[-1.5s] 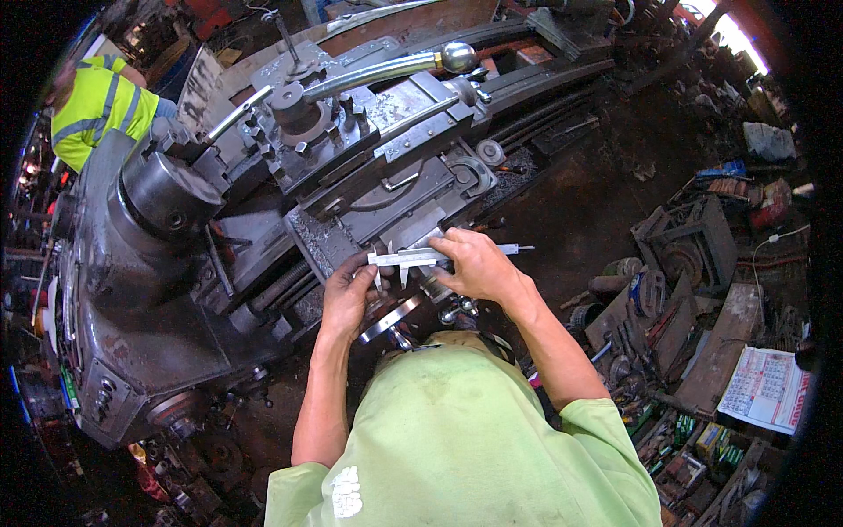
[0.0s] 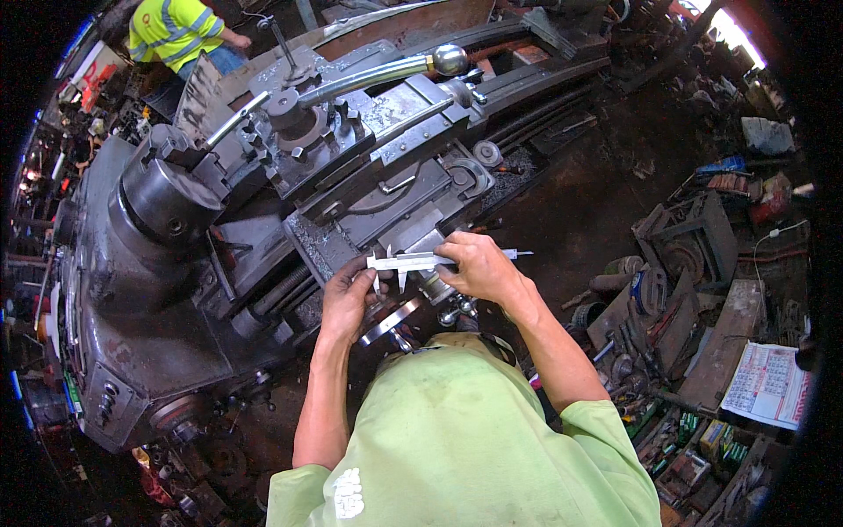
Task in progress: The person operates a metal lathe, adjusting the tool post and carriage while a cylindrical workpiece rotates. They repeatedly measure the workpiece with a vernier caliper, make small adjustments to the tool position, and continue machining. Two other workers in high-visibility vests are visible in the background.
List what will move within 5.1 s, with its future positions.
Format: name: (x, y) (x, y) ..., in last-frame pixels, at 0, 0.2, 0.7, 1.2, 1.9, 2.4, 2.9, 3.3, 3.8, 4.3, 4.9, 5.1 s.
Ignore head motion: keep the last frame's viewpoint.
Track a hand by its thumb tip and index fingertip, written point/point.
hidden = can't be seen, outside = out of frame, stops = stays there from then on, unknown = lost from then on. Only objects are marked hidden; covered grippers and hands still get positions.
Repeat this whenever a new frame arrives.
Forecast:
silver vernier caliper: (441, 260) (441, 255) (441, 256) (441, 256) (446, 270) (333, 31) (322, 57) (321, 62) (314, 70) (308, 82) stops
round metal carriage handwheel: (390, 321) (390, 321) (390, 321) (390, 321) (390, 321) (399, 318) (409, 325) (411, 328) (409, 326) (396, 326) stops
left hand: (371, 270)/(379, 258) (372, 265)/(378, 254) (372, 266)/(378, 254) (371, 265)/(376, 254) (394, 271)/(396, 258) (372, 351)/(357, 335) (390, 349)/(380, 333) (391, 351)/(387, 339) (428, 327)/(419, 326) (411, 341)/(398, 326) (423, 349)/(398, 332) (416, 346)/(396, 328)
right hand: (443, 268)/(440, 252) (442, 266)/(441, 252) (441, 265)/(440, 251) (443, 265)/(438, 246) (435, 259)/(443, 252) (312, 33)/(271, 3) (299, 63)/(284, 58) (299, 69)/(281, 67) (289, 71)/(275, 72) (284, 71)/(273, 75) stops

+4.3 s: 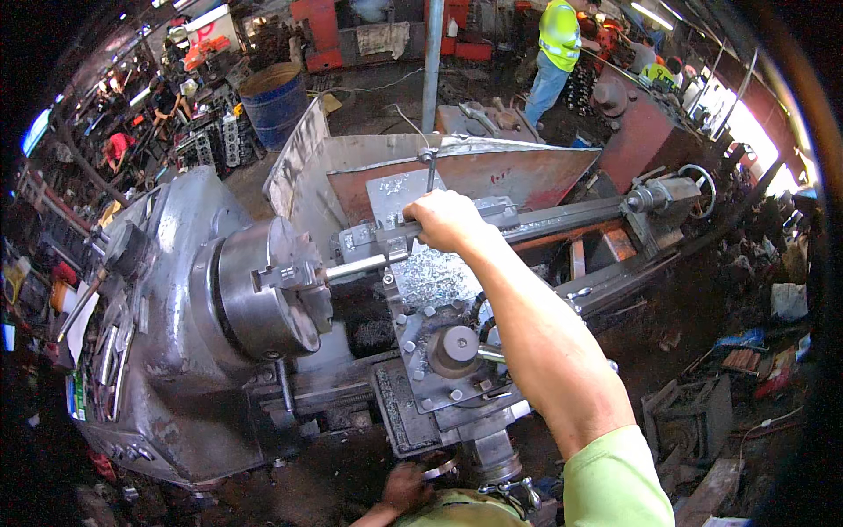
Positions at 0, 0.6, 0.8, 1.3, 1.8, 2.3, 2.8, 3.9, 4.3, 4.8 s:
silver vernier caliper: (432, 228) (432, 229) (429, 230) (430, 231) (428, 231) (428, 231) (429, 228) (495, 419) stops
left hand: (432, 485)/(424, 470) (436, 489)/(416, 467) (433, 488)/(417, 465) (424, 488)/(416, 477) (431, 483)/(424, 472) (419, 484)/(414, 468) (417, 485)/(412, 467) (381, 478)/(366, 464) (378, 484)/(367, 474) (368, 507)/(353, 497)
right hand: (425, 224)/(410, 218) (426, 231)/(411, 221) (421, 226)/(409, 221) (426, 236)/(409, 223) (423, 232)/(407, 221) (423, 231)/(407, 220) (423, 230)/(409, 219) (485, 431)/(475, 417) (542, 417)/(545, 412) (565, 345)/(564, 346)

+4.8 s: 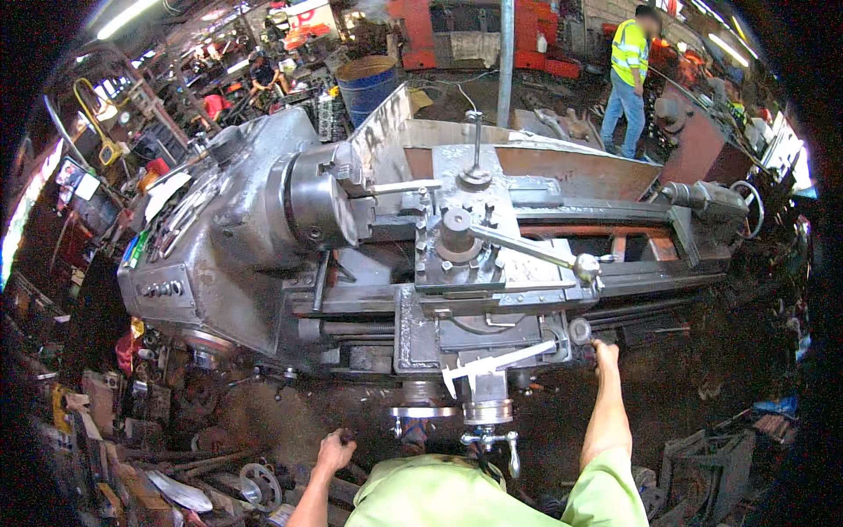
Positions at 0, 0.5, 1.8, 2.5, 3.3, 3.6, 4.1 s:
chrome cross-slide crank handle: (489, 439) (489, 439) (492, 441) (500, 443) (506, 451) (512, 457) (489, 444)
left hand: (354, 442)/(345, 430) (352, 464)/(344, 461) (349, 432)/(346, 429) (364, 430)/(358, 431) (411, 437)/(410, 436) (462, 439)/(462, 443) (435, 443)/(437, 444)
right hand: (593, 337)/(592, 338) (539, 429)/(543, 427) (462, 460)/(472, 467) (483, 450)/(494, 450) (488, 458)/(500, 460) (489, 461)/(496, 457) (485, 466)/(491, 471)

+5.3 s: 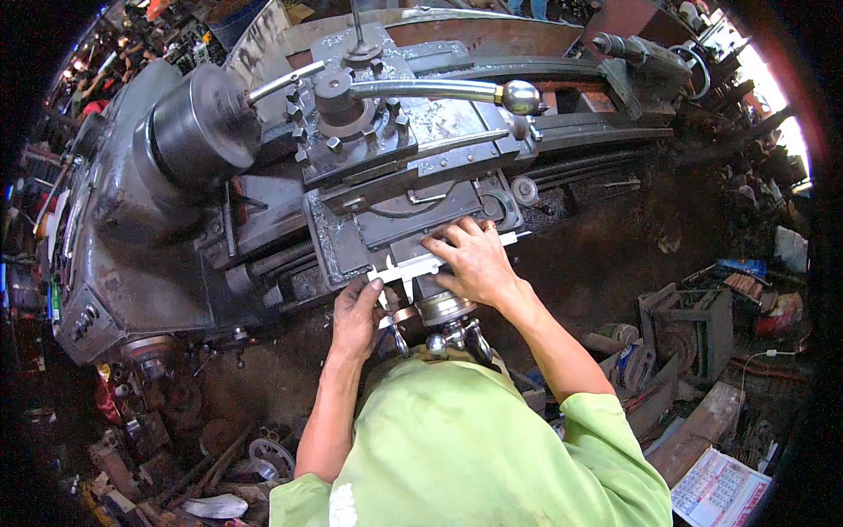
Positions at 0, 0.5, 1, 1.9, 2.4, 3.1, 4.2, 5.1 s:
silver vernier caliper: (441, 260) (453, 264) (459, 265) (462, 278) (459, 265) stops
left hand: (379, 278)/(386, 274) (387, 268)/(396, 267) (391, 266)/(400, 264) (399, 272)/(406, 271) (391, 266)/(398, 262) (390, 267)/(397, 264) (391, 268)/(400, 264) (394, 267)/(402, 271)
right hand: (438, 276)/(430, 243) (445, 279)/(452, 254) (448, 279)/(457, 258) (442, 265)/(443, 263) (450, 282)/(458, 255) (453, 283)/(459, 259) stops

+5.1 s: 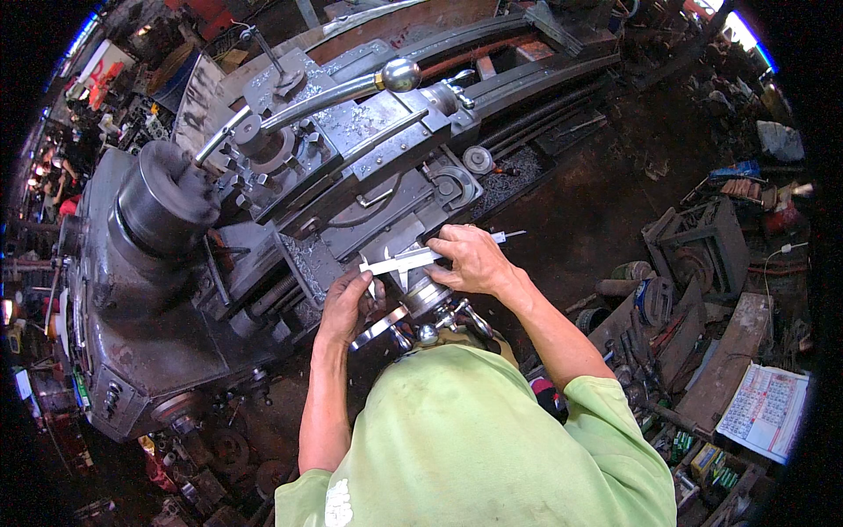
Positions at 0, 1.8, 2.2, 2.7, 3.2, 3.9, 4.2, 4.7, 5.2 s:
silver vernier caliper: (433, 254) (444, 268) (332, 95) (270, 39) (290, 63) (280, 76) (279, 76) (278, 78) (274, 81)
round metal carriage handwheel: (379, 328) (379, 328) (389, 329) (400, 329) (404, 334) (408, 338) (407, 339) (411, 341) (404, 338)
left hand: (369, 272)/(379, 273) (379, 308)/(386, 297) (369, 357)/(346, 339) (380, 347)/(368, 336) (381, 354)/(378, 353) (391, 359)/(383, 350) (390, 361)/(384, 350) (389, 363)/(382, 346) (408, 355)/(399, 331)
right hand: (434, 271)/(432, 246) (431, 268)/(427, 250) (365, 121)/(321, 63) (268, 48)/(249, 37) (285, 75)/(268, 71) (281, 82)/(265, 75) (282, 84)/(266, 75) (280, 81)/(265, 80) (276, 84)/(259, 81)

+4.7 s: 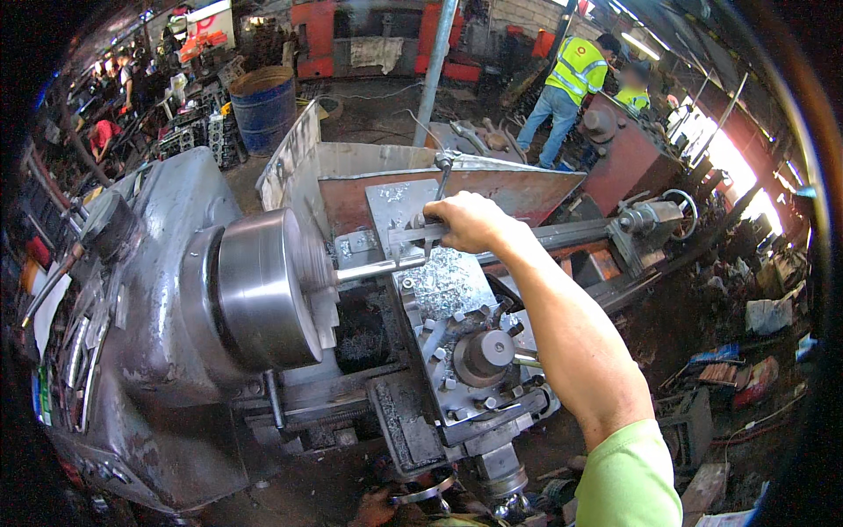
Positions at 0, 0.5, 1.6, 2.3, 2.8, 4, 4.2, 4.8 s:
silver vernier caliper: (448, 231) (443, 232) (441, 233) (457, 193) (450, 192) (455, 198) (454, 200) (459, 206)
left hand: (395, 505)/(389, 487) (423, 504)/(416, 482) (399, 508)/(401, 488) (470, 520)/(459, 513) (529, 526)/(540, 517) (505, 514)/(507, 519) (505, 521)/(505, 525) (502, 521)/(502, 526)
right hand: (450, 237)/(430, 220) (447, 238)/(425, 218) (445, 236)/(422, 219) (450, 206)/(435, 182) (466, 201)/(448, 177) (465, 212)/(452, 183) (467, 216)/(448, 187) (464, 217)/(447, 192)

